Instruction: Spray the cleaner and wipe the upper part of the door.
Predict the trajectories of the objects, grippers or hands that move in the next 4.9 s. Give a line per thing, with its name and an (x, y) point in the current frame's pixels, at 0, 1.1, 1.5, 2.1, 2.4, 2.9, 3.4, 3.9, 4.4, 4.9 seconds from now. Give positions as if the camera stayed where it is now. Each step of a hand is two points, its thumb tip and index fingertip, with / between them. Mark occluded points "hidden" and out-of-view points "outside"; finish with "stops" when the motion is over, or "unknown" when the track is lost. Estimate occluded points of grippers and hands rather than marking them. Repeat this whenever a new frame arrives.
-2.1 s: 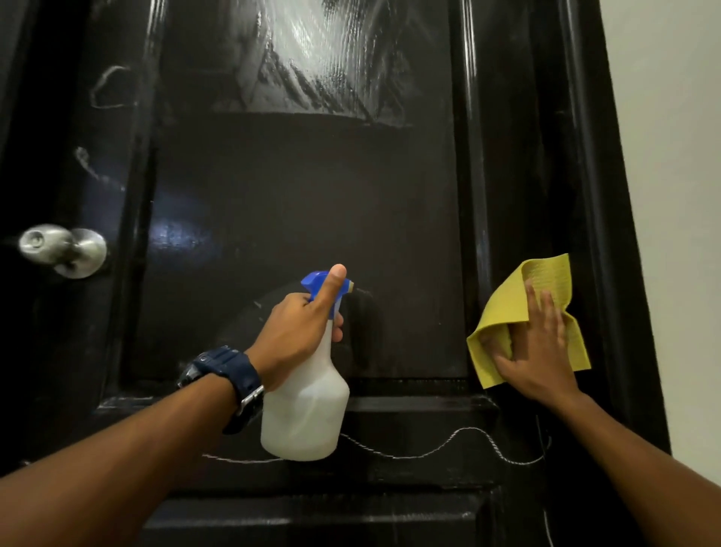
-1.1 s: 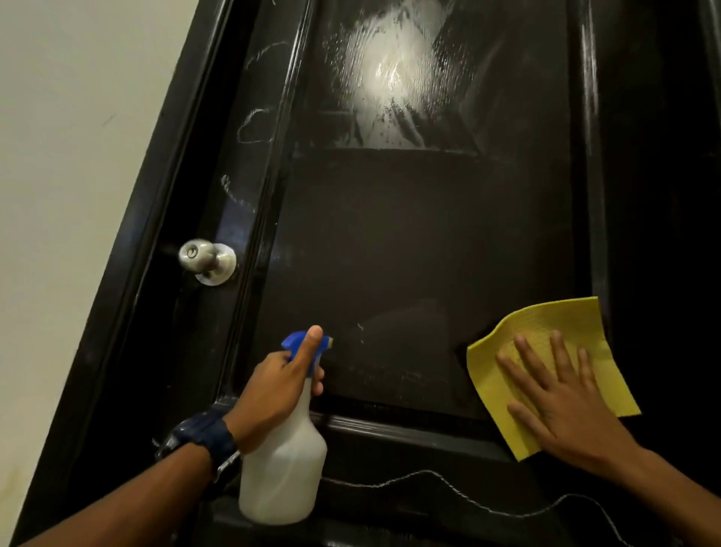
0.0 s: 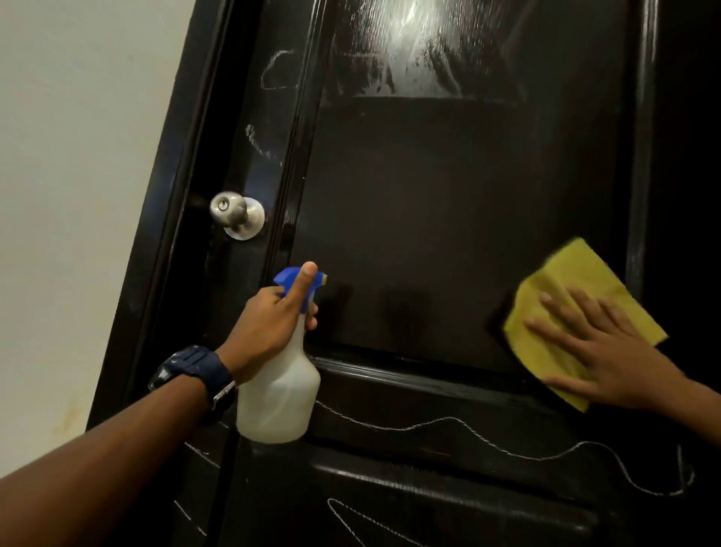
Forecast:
white spray bottle with blue nozzle: (282, 379) (280, 372) (230, 382) (222, 381) (160, 388) (163, 409) (137, 439) (127, 448) (150, 414) (133, 405)
yellow cleaning cloth: (579, 321) (610, 357) (392, 341) (496, 387) (465, 381) (299, 348) (284, 363) (292, 367) (297, 224) (277, 290)
left hand: (309, 265)/(317, 312) (311, 263)/(307, 307) (270, 273)/(266, 316) (256, 273)/(259, 317) (209, 274)/(211, 321) (219, 291)/(217, 337) (194, 316)/(200, 356) (175, 332)/(185, 366) (199, 306)/(203, 340) (180, 299)/(187, 335)
right hand: (542, 374)/(531, 316) (611, 413)/(563, 372) (375, 385)/(354, 346) (484, 428)/(458, 375) (442, 415)/(419, 367) (273, 399)/(262, 345) (260, 411)/(247, 353) (257, 423)/(256, 358) (270, 255)/(283, 203) (240, 318)/(262, 260)

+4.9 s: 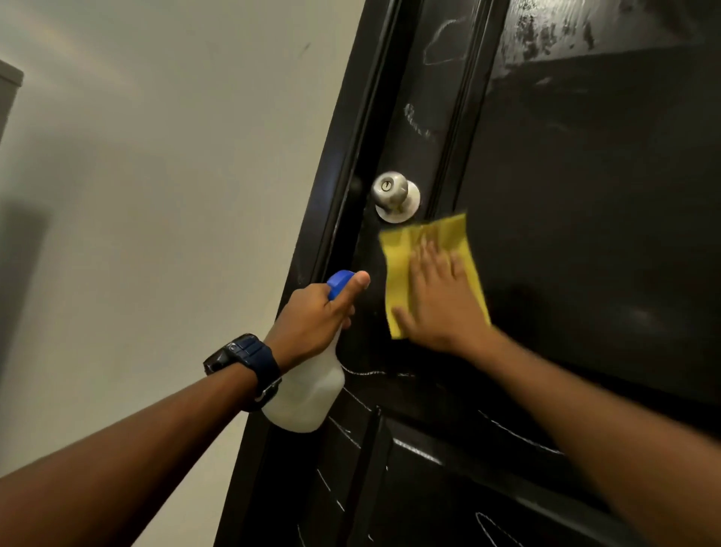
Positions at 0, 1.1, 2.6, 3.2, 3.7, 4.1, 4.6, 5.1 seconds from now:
white spray bottle with blue nozzle: (311, 374) (555, 383) outside outside outside outside outside outside
yellow cleaning cloth: (433, 277) outside outside outside outside outside outside outside
left hand: (360, 277)/(352, 314) (636, 248)/(597, 305) outside outside outside outside outside outside
right hand: (394, 303)/(417, 244) outside outside outside outside outside outside outside

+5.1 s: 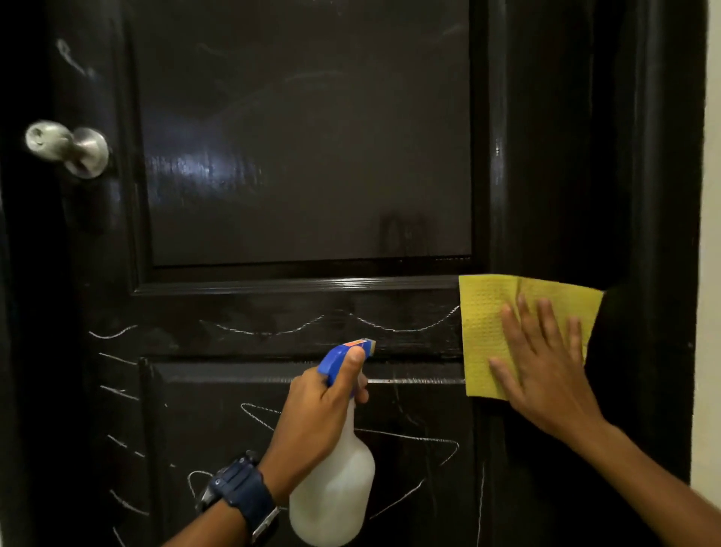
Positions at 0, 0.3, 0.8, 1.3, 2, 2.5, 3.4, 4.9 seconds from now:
white spray bottle with blue nozzle: (338, 462) (245, 481) (141, 487) (138, 488) (124, 468) (60, 454) (41, 460) (43, 484)
yellow cleaning cloth: (526, 336) (483, 321) (309, 313) (484, 331) (252, 309) (326, 318) (152, 320) (100, 277)
left hand: (352, 352)/(368, 385) (256, 367)/(288, 401) (147, 395)/(209, 411) (143, 374)/(197, 399) (129, 358)/(167, 401) (55, 352)/(105, 377) (24, 360)/(77, 388) (38, 387)/(82, 410)
right hand: (492, 359)/(508, 304) (455, 357)/(457, 299) (306, 358)/(278, 311) (481, 368)/(446, 333) (248, 358)/(208, 323) (341, 365)/(286, 341) (132, 371)/(99, 329) (70, 307)/(73, 252)

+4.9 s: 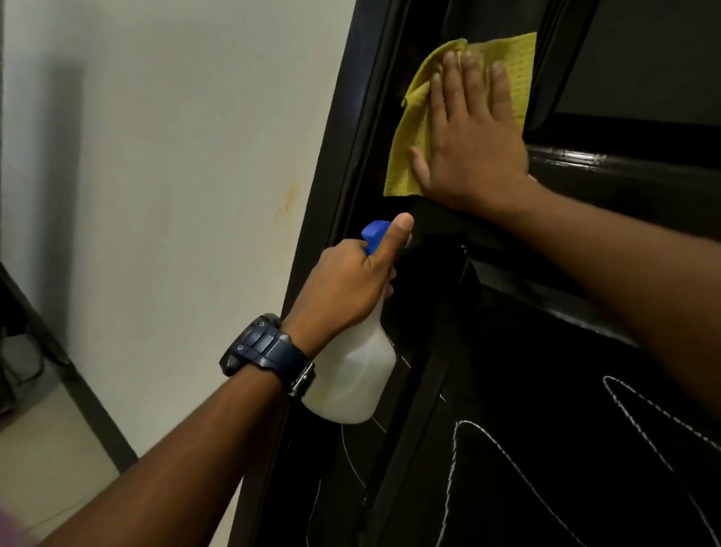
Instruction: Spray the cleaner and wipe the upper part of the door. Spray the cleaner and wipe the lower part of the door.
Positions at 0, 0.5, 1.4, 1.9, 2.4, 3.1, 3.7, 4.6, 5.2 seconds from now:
white spray bottle with blue nozzle: (355, 347) (327, 381) (309, 389) (320, 386) (333, 385) (353, 370) (289, 383) (236, 529) outside
yellow cleaning cloth: (462, 115) (426, 228) (503, 157) (487, 236) (486, 312) (485, 316) (461, 365) (406, 329) outside
left hand: (403, 222)/(395, 279) (362, 257)/(362, 315) (359, 253)/(363, 315) (366, 264)/(371, 318) (382, 258)/(390, 310) (386, 249)/(393, 299) (335, 254)/(343, 309) (291, 413)/(303, 432) (239, 460)/(253, 480)
right hand: (412, 147)/(445, 70) (378, 251)/(401, 185) (460, 185)/(496, 105) (441, 275)/(467, 197) (449, 335)/(465, 266) (445, 345)/(470, 278) (429, 411)/(445, 326) (352, 369)/(370, 290) outside/(296, 524)

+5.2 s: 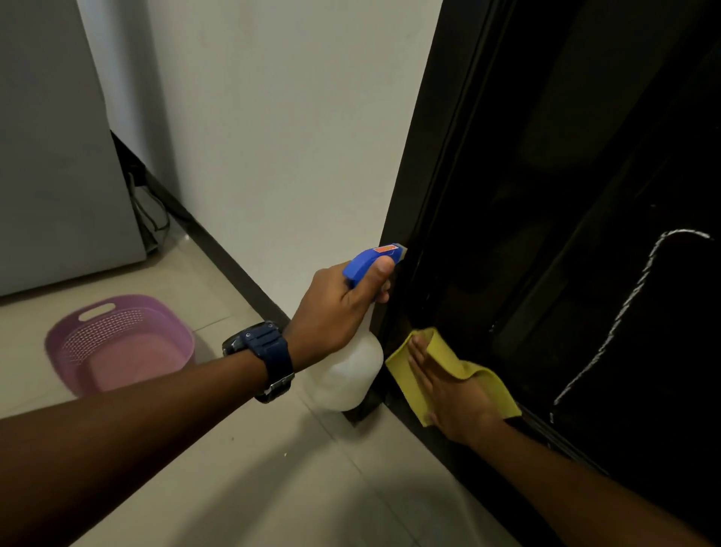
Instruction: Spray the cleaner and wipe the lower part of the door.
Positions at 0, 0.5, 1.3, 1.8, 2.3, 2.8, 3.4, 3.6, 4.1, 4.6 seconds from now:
white spray bottle with blue nozzle: (350, 352) (333, 385) (324, 404) (332, 403) (336, 418) (346, 463) (379, 519) (404, 529) (441, 512) (463, 523)
yellow cleaning cloth: (447, 378) (465, 347) (429, 379) (418, 424) (478, 483) (541, 505) outside (520, 457) (579, 536) (583, 537)
left hand: (384, 256)/(387, 289) (374, 300)/(371, 328) (370, 324)/(366, 348) (400, 328)/(384, 358) (410, 340)/(390, 371) (436, 381)/(411, 407) (460, 443)/(445, 452) (495, 462)/(466, 467) (519, 463)/(482, 463) (541, 516)/(501, 491)
right hand: (421, 402)/(412, 345) (446, 356)/(421, 318) (410, 380)/(418, 342) (402, 425)/(386, 400) (473, 523)/(449, 483) (559, 537)/(503, 498) outside/(584, 519) (525, 506)/(481, 448) outside/(541, 502) outside/(538, 506)

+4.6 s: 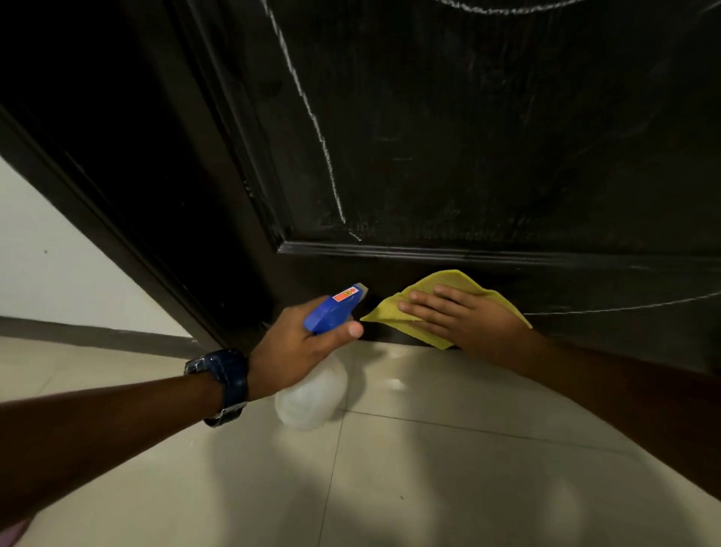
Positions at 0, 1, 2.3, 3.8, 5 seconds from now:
white spray bottle with blue nozzle: (314, 377) (336, 434) (331, 415) (320, 402) (323, 388)
yellow cleaning cloth: (446, 308) (543, 353) (509, 427) (439, 313) (476, 327)
left hand: (360, 321)/(348, 325) (372, 424)/(359, 372) (368, 404)/(358, 361) (354, 389)/(354, 339) (358, 380)/(355, 331)
right hand: (444, 328)/(406, 311) (566, 395)/(507, 336) (499, 416)/(498, 396) (462, 314)/(419, 308) (448, 328)/(435, 326)

